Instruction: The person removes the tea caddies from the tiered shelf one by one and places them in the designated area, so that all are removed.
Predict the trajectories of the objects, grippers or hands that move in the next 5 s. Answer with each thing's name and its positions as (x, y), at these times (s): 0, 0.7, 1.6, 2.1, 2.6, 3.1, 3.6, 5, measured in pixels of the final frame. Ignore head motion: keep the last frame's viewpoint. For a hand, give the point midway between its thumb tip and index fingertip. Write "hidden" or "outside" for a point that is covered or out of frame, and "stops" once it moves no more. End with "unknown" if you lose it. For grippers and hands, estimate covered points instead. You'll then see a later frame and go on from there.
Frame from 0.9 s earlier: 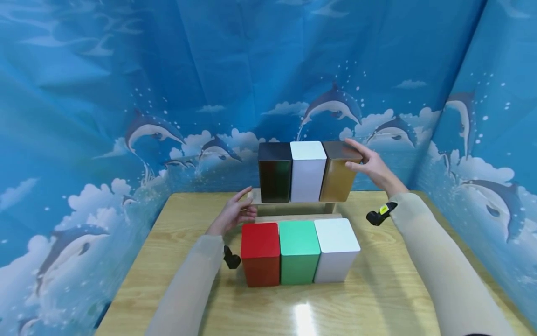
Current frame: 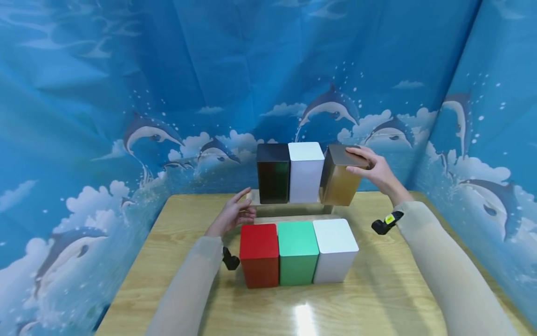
gold tea caddy: (342, 175) (350, 179) (361, 188) (369, 196) (373, 207) (375, 222) (375, 233) (374, 249)
right hand: (348, 158) (355, 165) (366, 174) (375, 184) (382, 197) (384, 211) (383, 222) (383, 240)

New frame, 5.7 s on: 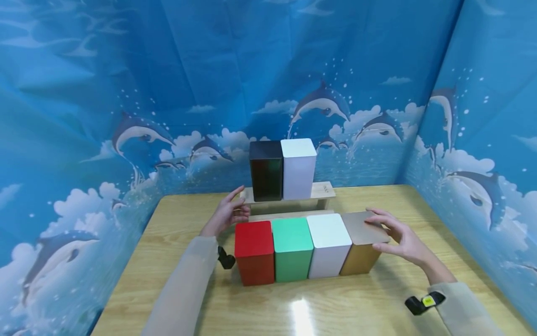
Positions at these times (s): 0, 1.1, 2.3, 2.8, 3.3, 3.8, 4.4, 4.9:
right hand: (371, 233) (372, 214) (344, 184) (334, 173) (323, 160) (315, 149) (305, 145) (302, 147)

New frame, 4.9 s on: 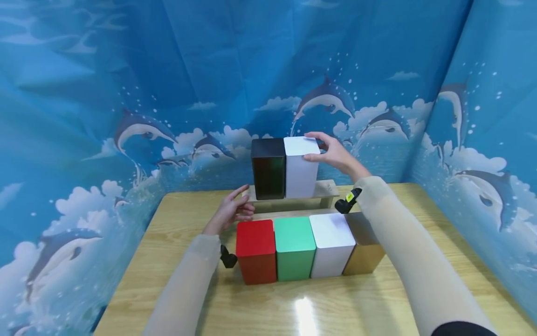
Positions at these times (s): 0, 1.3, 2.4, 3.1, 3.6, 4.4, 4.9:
white tea caddy: (302, 167) (311, 176) (337, 176) (368, 177) (392, 187) (411, 220) (412, 236)
right hand: (305, 145) (316, 156) (344, 157) (379, 162) (403, 171) (421, 202) (422, 219)

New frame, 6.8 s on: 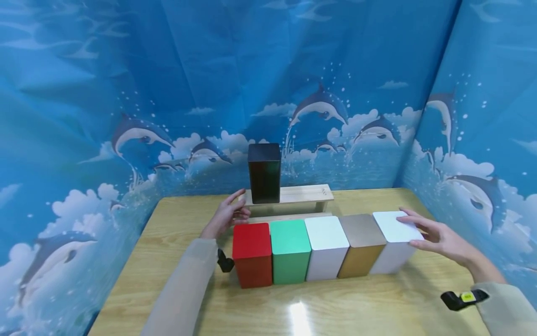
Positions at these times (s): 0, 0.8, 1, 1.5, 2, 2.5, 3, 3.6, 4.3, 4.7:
right hand: (405, 230) (413, 222) (413, 219) (405, 211) (385, 206) (365, 197) (339, 189) (310, 177) (288, 161) (278, 156)

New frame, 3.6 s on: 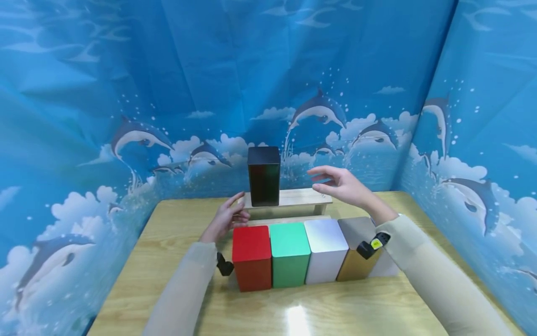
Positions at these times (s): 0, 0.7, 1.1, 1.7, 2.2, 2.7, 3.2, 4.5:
black tea caddy: (264, 176) (264, 176) (264, 176) (265, 176) (264, 178) (263, 179) (270, 178) (323, 178)
right hand: (310, 179) (288, 164) (278, 159) (272, 158) (271, 160) (268, 162) (275, 160) (332, 159)

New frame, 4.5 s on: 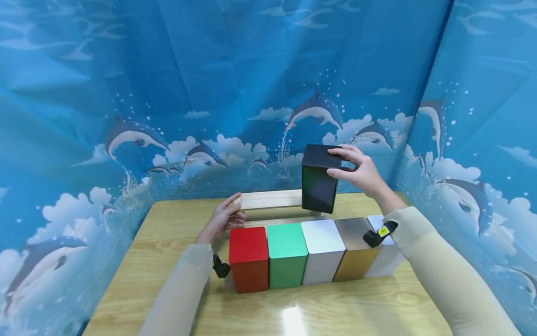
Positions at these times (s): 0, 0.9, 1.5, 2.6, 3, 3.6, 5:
black tea caddy: (321, 178) (364, 177) (391, 176) (426, 208) (427, 222) (424, 235) (421, 240)
right hand: (330, 160) (377, 161) (408, 162) (442, 195) (441, 209) (437, 223) (443, 234)

